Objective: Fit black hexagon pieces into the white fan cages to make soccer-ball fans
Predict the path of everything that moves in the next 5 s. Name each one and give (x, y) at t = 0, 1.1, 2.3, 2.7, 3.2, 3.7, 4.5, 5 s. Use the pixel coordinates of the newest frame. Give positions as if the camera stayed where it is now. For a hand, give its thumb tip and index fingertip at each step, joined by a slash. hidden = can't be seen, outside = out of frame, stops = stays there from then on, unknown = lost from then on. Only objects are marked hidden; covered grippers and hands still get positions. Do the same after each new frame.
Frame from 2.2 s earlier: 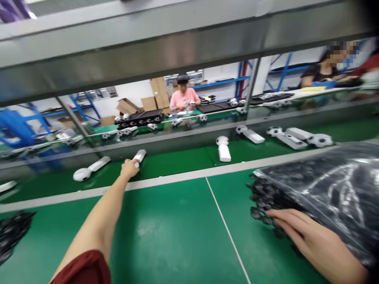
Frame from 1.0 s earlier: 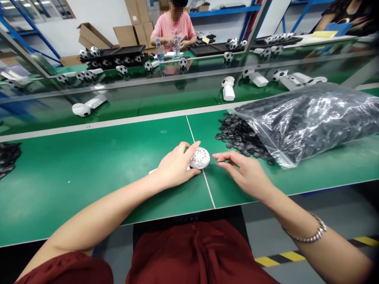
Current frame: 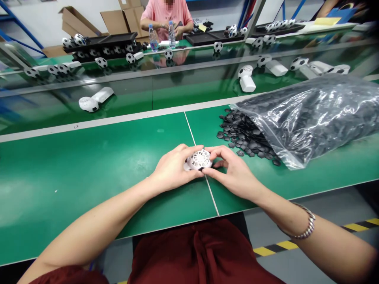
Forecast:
white handheld fan: (192, 161) (183, 155) (181, 150) (182, 152) (183, 149) (188, 149) (187, 148) (193, 149)
black hexagon piece: (201, 169) (188, 166) (184, 162) (183, 163) hidden hidden hidden hidden
black hexagon piece: hidden (223, 137) (199, 164) (198, 165) (193, 167) (187, 167) hidden hidden
black hexagon piece: hidden hidden hidden hidden hidden (209, 162) (200, 165) (198, 168)
left hand: (203, 173)/(203, 147) (179, 161)/(197, 148) (200, 170)/(197, 145) (199, 169)/(198, 146) (200, 172)/(199, 146) (192, 172)/(203, 150) (201, 172)/(203, 153) (195, 171)/(202, 157)
right hand: (204, 171)/(211, 164) (224, 140)/(223, 138) (202, 164)/(205, 166) (201, 151)/(205, 147) (214, 128)/(214, 127) (211, 161)/(210, 162) (204, 164)/(204, 166) (211, 155)/(215, 156)

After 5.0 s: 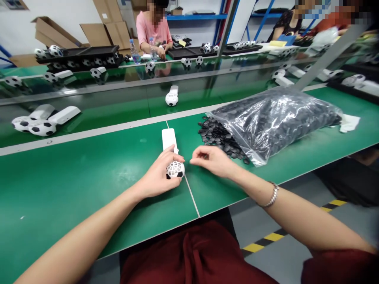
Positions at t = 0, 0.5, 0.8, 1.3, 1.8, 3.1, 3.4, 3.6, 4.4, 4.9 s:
white handheld fan: (172, 156) (164, 155) (154, 152) (151, 152) (151, 153) (152, 88) (151, 91) (189, 101) stops
white handheld fan: (172, 95) (172, 95) (172, 95) (172, 95) (172, 95) (217, 82) (213, 81) (197, 82) (175, 167) (175, 168)
black hexagon piece: (180, 174) (166, 170) (154, 167) hidden hidden hidden hidden hidden hidden hidden
black hexagon piece: hidden hidden (182, 157) (167, 158) (164, 159) hidden hidden hidden hidden hidden
left hand: (177, 176)/(183, 163) (168, 176)/(172, 156) (155, 172)/(165, 154) (162, 170)/(165, 157) (162, 170)/(165, 153) (166, 112)/(161, 98) (173, 115)/(161, 97) (185, 117)/(176, 91) (184, 171)/(175, 147) (180, 174)/(180, 151)
right hand: (191, 160)/(195, 161) (208, 149)/(207, 150) (185, 157)/(184, 159) (172, 161)/(172, 162) (166, 161)/(165, 163) (216, 90)/(222, 85) (212, 84)/(218, 82) (205, 98)/(205, 90) (212, 144)/(213, 144) (212, 145)/(213, 147)

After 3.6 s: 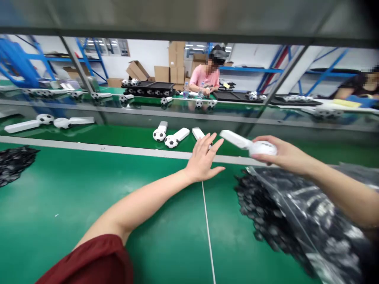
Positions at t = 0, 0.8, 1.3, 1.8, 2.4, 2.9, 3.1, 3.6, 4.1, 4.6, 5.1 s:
white handheld fan: (252, 145) (207, 237) (208, 241) (205, 241) (202, 238) (205, 238) (205, 239) (197, 228) (196, 225) (195, 219) (195, 220)
black hexagon piece: hidden hidden hidden hidden (213, 252) (213, 245) (213, 245) (198, 236) (196, 234) (195, 231) hidden
black hexagon piece: hidden hidden hidden hidden hidden hidden hidden (241, 214) (216, 247) (211, 240) (205, 250)
left hand: (223, 168)/(221, 140) (209, 235)/(204, 197) (205, 240)/(210, 206) (204, 241)/(213, 206) (212, 251)/(217, 211) (213, 247)/(217, 214) (212, 245)/(217, 214) (188, 225)/(212, 212) (202, 249)/(216, 214) (212, 248)/(214, 216) (205, 256)/(218, 224)
right hand: (251, 154)/(251, 144) (250, 210)/(250, 209) (249, 209)/(251, 213) (239, 210)/(235, 206) (217, 253)/(215, 253) (213, 248)/(221, 229) (225, 229)/(225, 215) (242, 217)/(244, 215) (221, 248)/(219, 250) (216, 236)/(221, 234) (242, 202)/(236, 201)

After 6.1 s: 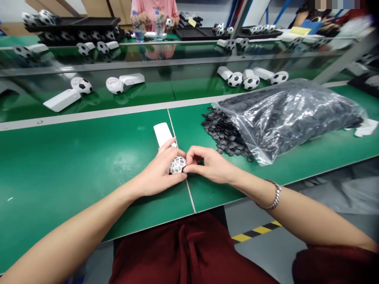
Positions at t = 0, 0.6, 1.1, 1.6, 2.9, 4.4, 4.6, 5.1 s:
white handheld fan: (172, 151) (174, 151) (159, 153) (158, 153) (253, 71) stops
white handheld fan: (123, 82) (123, 82) (123, 82) (123, 82) (182, 72) (164, 160) (169, 158) (172, 160)
black hexagon piece: (184, 169) (175, 172) (155, 166) hidden hidden hidden hidden hidden
black hexagon piece: hidden hidden (187, 160) (169, 165) hidden hidden hidden hidden
left hand: (186, 175)/(188, 163) (178, 179)/(186, 158) (165, 173)/(171, 151) (170, 170)/(171, 154) (180, 85)/(182, 69) (172, 167)/(164, 147) (177, 164)/(171, 139) (182, 168)/(181, 138)
right hand: (182, 170)/(189, 167) (218, 154)/(219, 156) (190, 158)/(190, 159) (171, 163)/(173, 164) (216, 75)/(220, 66) (213, 140)/(213, 138) (214, 141)/(215, 139) (191, 164)/(190, 165)

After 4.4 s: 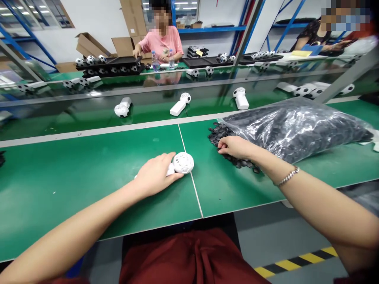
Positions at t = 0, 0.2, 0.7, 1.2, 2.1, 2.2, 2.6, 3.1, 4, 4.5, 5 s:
white handheld fan: (175, 166) (179, 164) (182, 166) (182, 164) (178, 160) (179, 161) (178, 159) (177, 160) (179, 153) stops
black hexagon piece: hidden hidden (195, 171) (191, 169) (184, 169) (184, 169) (182, 168) (180, 171) hidden hidden hidden
black hexagon piece: hidden hidden hidden hidden (209, 156) (206, 162) (195, 169) (193, 171) (177, 170) hidden hidden
black hexagon piece: hidden hidden hidden hidden hidden hidden hidden hidden (196, 166) (189, 167) (187, 169)
left hand: (181, 173)/(175, 156) (186, 172)/(181, 149) (191, 175)/(190, 148) (192, 171)/(191, 151) (175, 165)/(193, 153) (175, 164)/(193, 153) (194, 174)/(193, 152) (192, 174)/(194, 155) (182, 175)/(193, 159) (187, 172)/(194, 161) (191, 176)/(191, 160)
right hand: (220, 151)/(219, 150) (220, 152)/(221, 150) (198, 170)/(197, 172) (192, 169)/(193, 160) (210, 157)/(209, 157) (206, 163)/(206, 162) (197, 169)/(198, 170) (197, 153)/(201, 154) (197, 167)/(198, 169) (189, 166)/(193, 166) (209, 134)/(207, 135)

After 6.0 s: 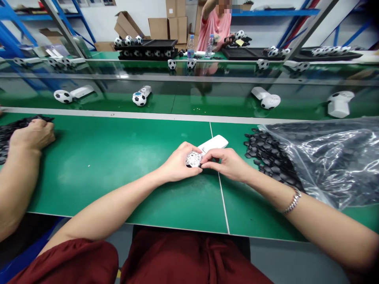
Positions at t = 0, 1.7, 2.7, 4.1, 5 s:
white handheld fan: (203, 153) (218, 93) stops
white handheld fan: (266, 98) hidden (209, 166) (207, 174) (206, 168)
black hexagon piece: hidden hidden hidden (212, 176) (203, 174)
left hand: (201, 171)/(202, 155) (224, 119)/(223, 98) (204, 171)/(202, 148) (213, 179)/(211, 155) (194, 168)/(215, 157)

